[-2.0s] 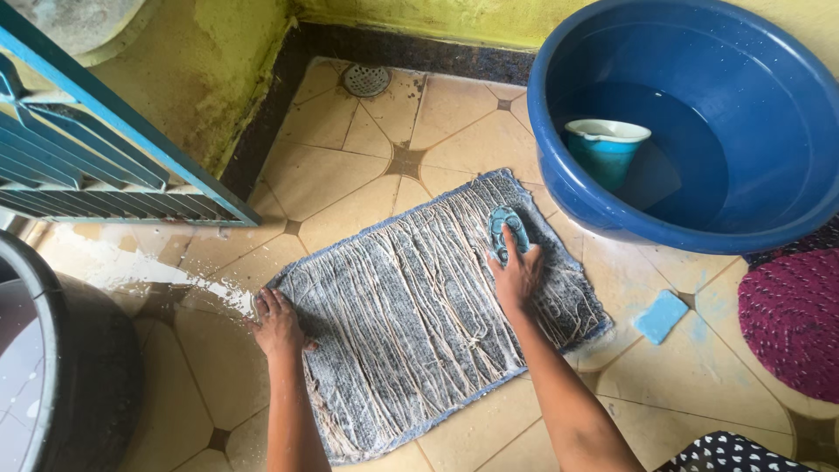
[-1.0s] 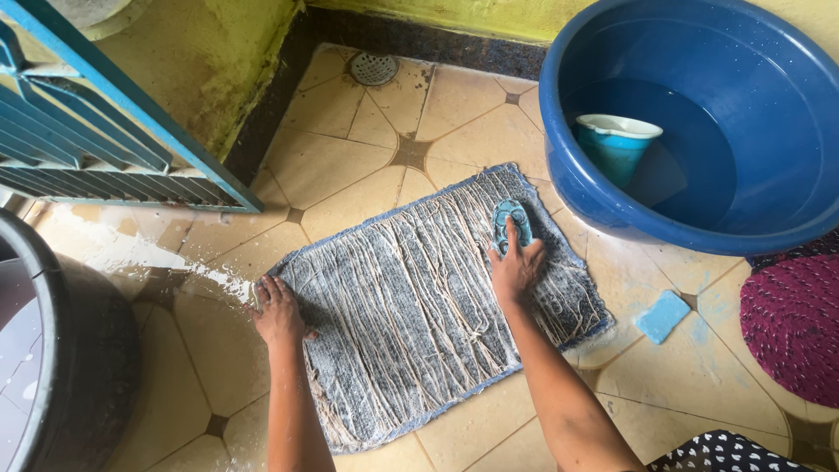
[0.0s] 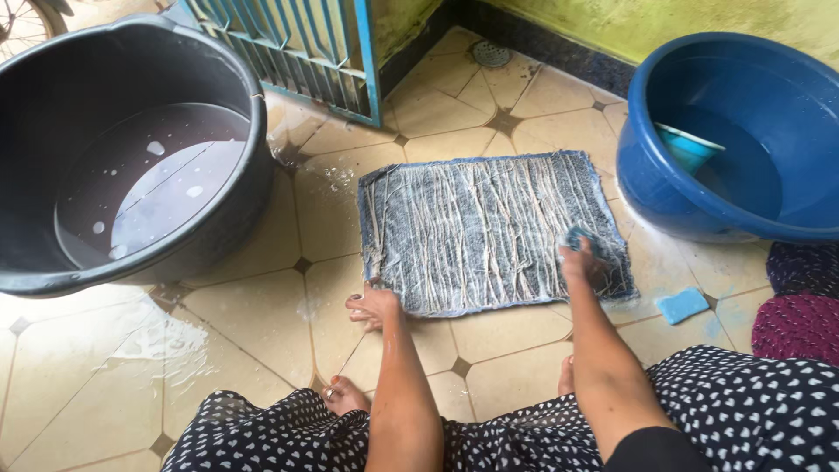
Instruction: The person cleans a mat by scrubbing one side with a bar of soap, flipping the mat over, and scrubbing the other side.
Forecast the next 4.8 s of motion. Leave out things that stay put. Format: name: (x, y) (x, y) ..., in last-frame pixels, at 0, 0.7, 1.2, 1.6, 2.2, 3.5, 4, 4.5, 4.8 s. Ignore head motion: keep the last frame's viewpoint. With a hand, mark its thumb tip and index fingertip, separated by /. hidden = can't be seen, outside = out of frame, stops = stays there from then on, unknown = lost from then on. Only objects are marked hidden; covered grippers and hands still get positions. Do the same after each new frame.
blue oval scrub brush: (582, 245) (579, 251) (417, 271) (596, 271) (543, 232) (494, 264) (411, 282) (564, 254) (403, 271)
gray-blue woven mat: (490, 233) (492, 231) (488, 233) (490, 231) (484, 207) stops
left hand: (377, 289)/(374, 284) (372, 299)/(379, 298) (378, 303)/(381, 293) (378, 302)/(383, 290) (389, 273)/(384, 261) (374, 287)/(370, 292) stops
right hand: (549, 244)/(568, 234) (556, 252)/(571, 243) (419, 299)/(416, 270) (567, 272)/(600, 266) (525, 240)/(544, 225) (488, 288)/(494, 259) (419, 307)/(416, 273) (538, 267)/(561, 248) (412, 299)/(411, 268)

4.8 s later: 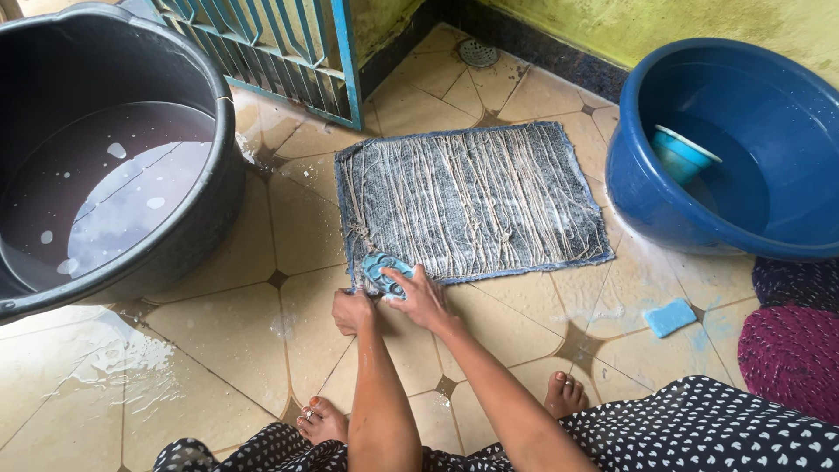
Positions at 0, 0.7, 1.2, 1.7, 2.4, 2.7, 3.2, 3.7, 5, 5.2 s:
blue oval scrub brush: (385, 274) (379, 278) (535, 248) (418, 257) (377, 262) (536, 223) (383, 246) (484, 221) (344, 176) (342, 238)
left hand: (361, 287)/(350, 295) (359, 287)/(351, 290) (363, 286)/(354, 291) (360, 286)/(352, 292) (360, 287)/(352, 290) (361, 286)/(352, 291) (361, 287)/(352, 294) (368, 309)/(358, 315) (347, 310)/(318, 313) (358, 289)/(340, 265)
right hand: (395, 303)/(394, 271) (388, 300)/(385, 265) (509, 260)/(529, 240) (415, 286)/(418, 255) (380, 288)/(377, 257) (514, 235)/(532, 217) (381, 271)/(382, 244) (474, 236)/(483, 223) (354, 199)/(338, 174) (352, 249)/(332, 234)

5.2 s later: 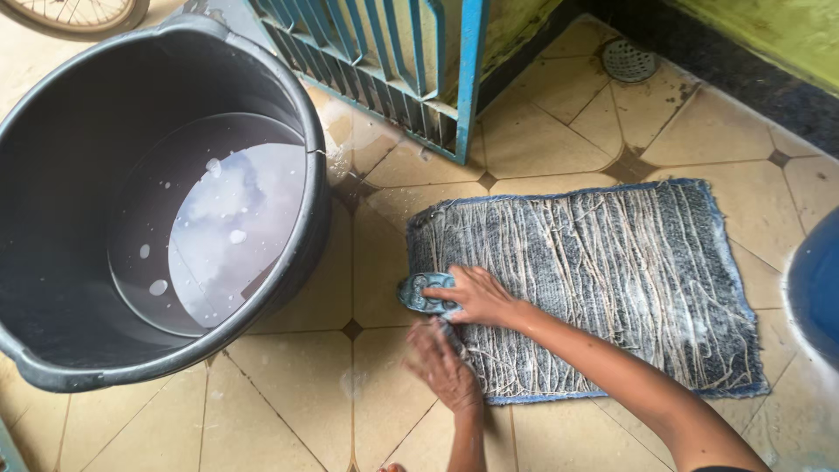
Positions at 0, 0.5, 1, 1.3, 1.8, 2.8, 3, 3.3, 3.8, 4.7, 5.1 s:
blue oval scrub brush: (430, 292) (435, 290) (509, 307) (579, 214) (583, 199) (606, 212) (540, 236) (719, 203) (666, 209) (579, 268) (710, 250)
gray-blue woven mat: (586, 291) (584, 292) (576, 287) (566, 286) (576, 285) (577, 276) (577, 278) (581, 277) (586, 277) (627, 290) (599, 306)
left hand: (440, 351)/(424, 322) (445, 357)/(440, 311) (434, 322)/(428, 299) (475, 275)/(498, 232) (492, 308)/(491, 221) (477, 290)/(486, 227) (472, 275)/(484, 225) (464, 270)/(485, 225) (463, 269)/(483, 226) (506, 294)/(552, 251) (501, 303)/(525, 263)
right hand: (440, 306)/(420, 286) (451, 301)/(433, 278) (533, 323)/(511, 301) (581, 241)/(582, 207) (584, 225)/(595, 194) (607, 236)/(619, 201) (564, 261)/(562, 226) (707, 212)/(740, 191) (670, 230)/(683, 203) (592, 298)/(593, 265) (694, 270)/(720, 239)

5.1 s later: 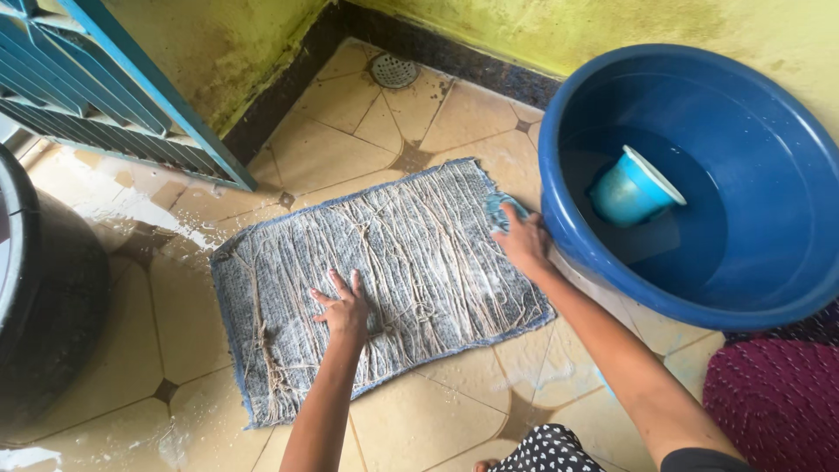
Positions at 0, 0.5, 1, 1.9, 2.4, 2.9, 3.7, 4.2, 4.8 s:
blue oval scrub brush: (507, 214) (486, 234) (428, 268) (500, 281) (489, 294) (489, 294) (489, 294) (489, 294) (455, 265)
turquoise plastic mug with white rim: (636, 187) (636, 187) (636, 187) (636, 187) (636, 187) (677, 146) (665, 125) (629, 228) (629, 228)
gray-blue woven mat: (379, 288) (373, 293) (367, 288) (356, 296) (379, 287) stops
left hand: (345, 312)/(357, 267) (355, 304)/(359, 268) (372, 321)/(359, 269) (357, 315)/(355, 270) (355, 317)/(357, 266) (362, 296)/(360, 267) (367, 204)/(370, 212) (330, 327)/(305, 268) (318, 297)/(313, 261)
right hand: (489, 234)/(500, 203) (480, 259)/(485, 227) (428, 299)/(425, 265) (495, 304)/(503, 268) (649, 181)/(705, 152) (650, 158)/(663, 155) (632, 147)/(637, 137) (542, 220)/(540, 184) (461, 295)/(454, 244)

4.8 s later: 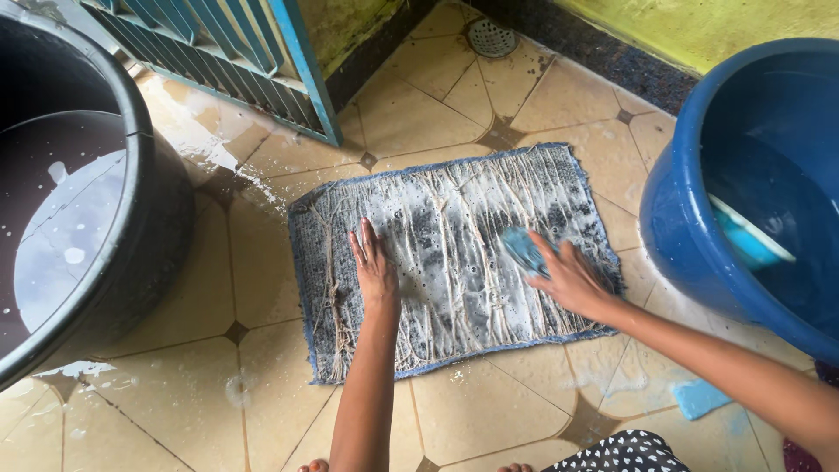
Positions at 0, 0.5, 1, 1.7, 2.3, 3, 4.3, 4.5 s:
blue oval scrub brush: (528, 252) (423, 211) (447, 195) (460, 173) (560, 161) (540, 174) (531, 187) (519, 182)
right hand: (530, 283)/(531, 230) (421, 241)/(420, 208) (437, 219)/(443, 189) (451, 200)/(452, 161) (536, 175)/(558, 151) (511, 193)/(525, 165) (520, 212)/(528, 177) (502, 211)/(514, 174)

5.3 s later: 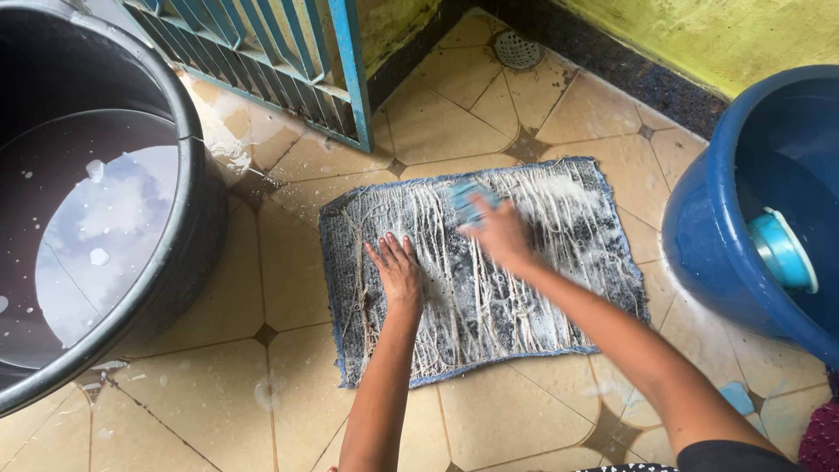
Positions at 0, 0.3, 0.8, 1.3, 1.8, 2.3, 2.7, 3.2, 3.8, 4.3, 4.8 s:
blue oval scrub brush: (472, 202) (471, 195) (364, 213) (543, 170) (385, 207) (590, 177) (470, 218) (483, 266) (584, 309) (572, 350) (442, 353)
gray-blue woven mat: (481, 269) (481, 268) (489, 270) (487, 269) (478, 270) (464, 274) (467, 269) (480, 263) (478, 267) (469, 271) (480, 264)
left hand: (414, 276)/(404, 235) (408, 269)/(401, 235) (408, 312)/(406, 240) (411, 315)/(403, 237) (403, 319)/(398, 247) (401, 318)/(397, 237) (400, 320)/(394, 239) (409, 320)/(363, 302) (402, 352)/(365, 321) stops
right hand: (460, 231)/(471, 201) (465, 222)/(470, 193) (359, 243)/(360, 212) (512, 184)/(530, 161) (386, 235)/(382, 203) (579, 192)/(604, 173) (469, 245)/(467, 218) (463, 292)/(481, 267) (558, 315)/(589, 302) (545, 370)/(572, 346) (435, 380)/(444, 347)

